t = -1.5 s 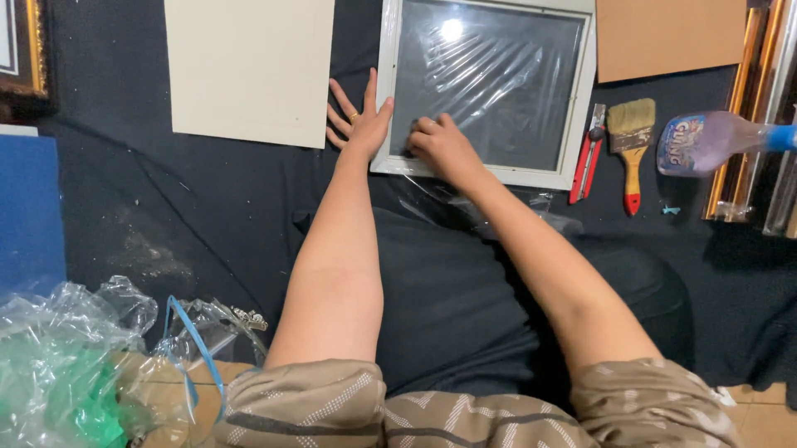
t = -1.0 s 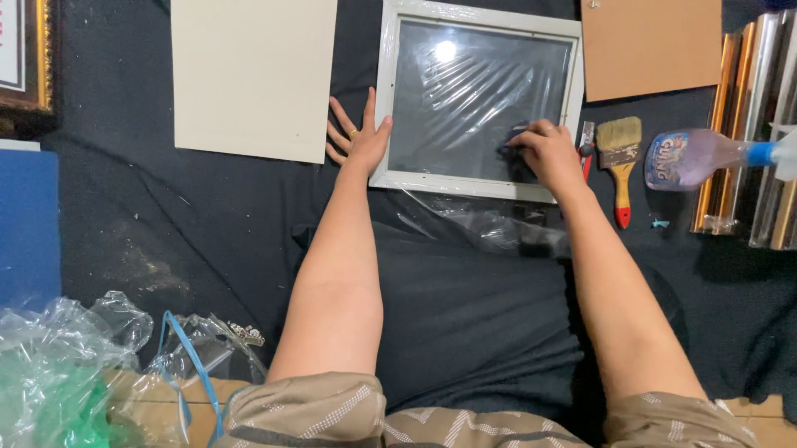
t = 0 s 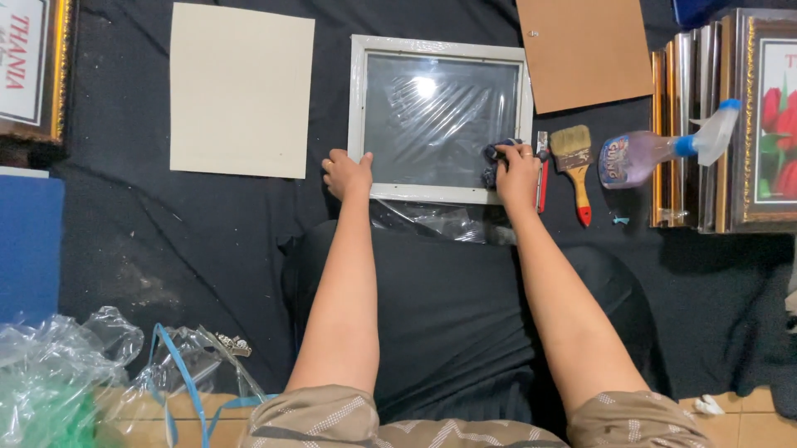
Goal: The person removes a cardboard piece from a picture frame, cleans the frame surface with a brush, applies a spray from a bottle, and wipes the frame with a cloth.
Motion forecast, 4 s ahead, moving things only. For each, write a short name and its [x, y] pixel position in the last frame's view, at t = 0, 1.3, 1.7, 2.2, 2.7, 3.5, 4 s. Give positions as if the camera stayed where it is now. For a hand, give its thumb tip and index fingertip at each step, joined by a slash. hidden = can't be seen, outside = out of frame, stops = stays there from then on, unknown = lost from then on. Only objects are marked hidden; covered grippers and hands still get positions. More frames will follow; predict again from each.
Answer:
dark blue wiping cloth: [498, 159] [447, 161] [375, 179] [383, 175] [378, 165] [379, 162] [378, 68]
left hand: [369, 155]/[344, 157] [363, 165]/[348, 153] [358, 151]/[348, 140] [359, 150]/[351, 138] stops
right hand: [502, 162]/[498, 150] [442, 169]/[439, 163] [377, 187]/[377, 191] [384, 187]/[383, 191] [375, 172]/[379, 175] [379, 170]/[380, 173] [377, 72]/[373, 74]

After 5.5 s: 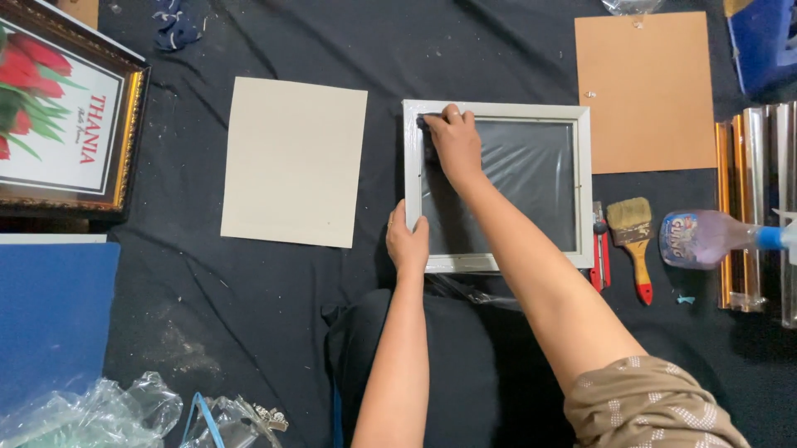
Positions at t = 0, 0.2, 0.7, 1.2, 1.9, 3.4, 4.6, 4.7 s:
dark blue wiping cloth: [430, 126] [470, 138] [456, 128] [528, 127] [524, 127] [543, 180] [558, 270] [554, 272]
right hand: [435, 127]/[429, 121] [478, 132]/[472, 125] [462, 141]/[452, 129] [527, 138]/[524, 126] [523, 135]/[520, 137] [560, 150]/[561, 153] [569, 259]/[578, 249] [570, 260]/[577, 251]

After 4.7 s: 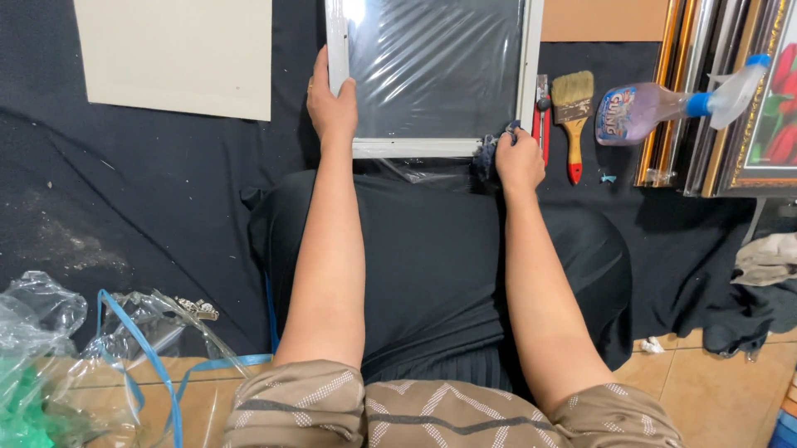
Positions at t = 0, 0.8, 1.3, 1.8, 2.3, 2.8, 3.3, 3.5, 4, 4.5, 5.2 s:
white picture frame: [432, 55] [434, 56] [442, 53] stops
dark blue wiping cloth: [492, 151] [490, 62] [483, 38] [474, 11] outside outside outside [373, 68] [369, 73] outside [394, 117]
left hand: [345, 82]/[323, 49] [345, 78]/[323, 45] [349, 79]/[327, 43] [350, 82]/[328, 41] [350, 80]/[329, 42] [351, 78]/[329, 43] [356, 78]/[333, 46] [346, 66]/[333, 46] [342, 57]/[332, 42] [342, 55]/[334, 42] [354, 65]/[333, 42]
right hand: [508, 136]/[516, 129] [512, 21]/[516, 34] unknown

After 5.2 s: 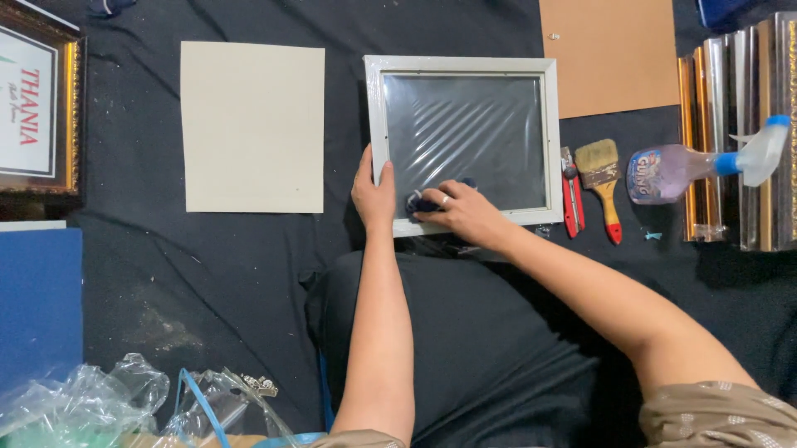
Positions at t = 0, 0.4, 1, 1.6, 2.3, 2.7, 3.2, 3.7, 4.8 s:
dark blue wiping cloth: [426, 203] [470, 193] [433, 200] [448, 199] [543, 193] [542, 192] [459, 197] [466, 188] [490, 135]
right hand: [431, 213]/[421, 214] [474, 205]/[471, 204] [437, 210]/[437, 212] [445, 212]/[449, 215] [539, 202]/[536, 205] [539, 206]/[535, 207] [456, 201]/[457, 205] [469, 180]/[460, 171] [489, 141]/[489, 128]

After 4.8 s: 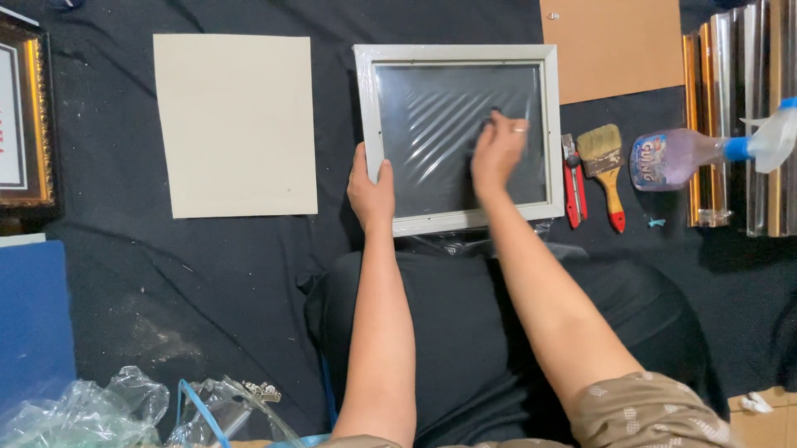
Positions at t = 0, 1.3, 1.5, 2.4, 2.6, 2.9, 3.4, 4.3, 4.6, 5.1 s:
dark blue wiping cloth: [489, 126] [516, 103] [495, 87] [501, 73] [493, 77] [527, 78] [386, 91] [458, 154] [403, 187] [418, 186]
right hand: [489, 132]/[489, 118] [520, 96]/[517, 88] [495, 93]/[495, 83] [506, 81]/[506, 68] [501, 81]/[496, 71] [527, 82]/[529, 68] [390, 104]/[382, 94] [463, 157]/[461, 144] [411, 192]/[403, 191] [417, 194]/[414, 200]

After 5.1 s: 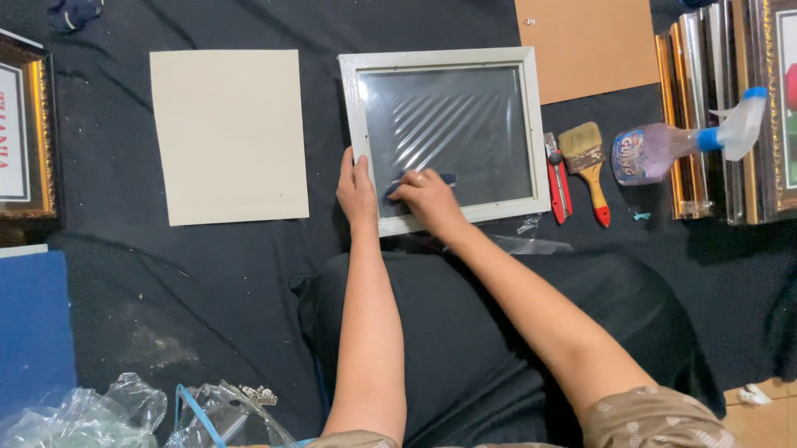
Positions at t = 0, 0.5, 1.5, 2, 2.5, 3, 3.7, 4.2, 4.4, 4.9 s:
dark blue wiping cloth: [403, 185] [515, 181] [414, 203] [406, 173] [467, 189] [518, 179] [515, 177] [397, 196] [401, 194] [511, 155]
right hand: [403, 193]/[399, 200] [511, 183]/[510, 191] [421, 208]/[425, 213] [409, 179]/[410, 181] [471, 201]/[481, 202] [518, 190]/[525, 193] [511, 188]/[514, 191] [396, 208]/[396, 210] [382, 210]/[384, 211] [513, 152]/[515, 143]

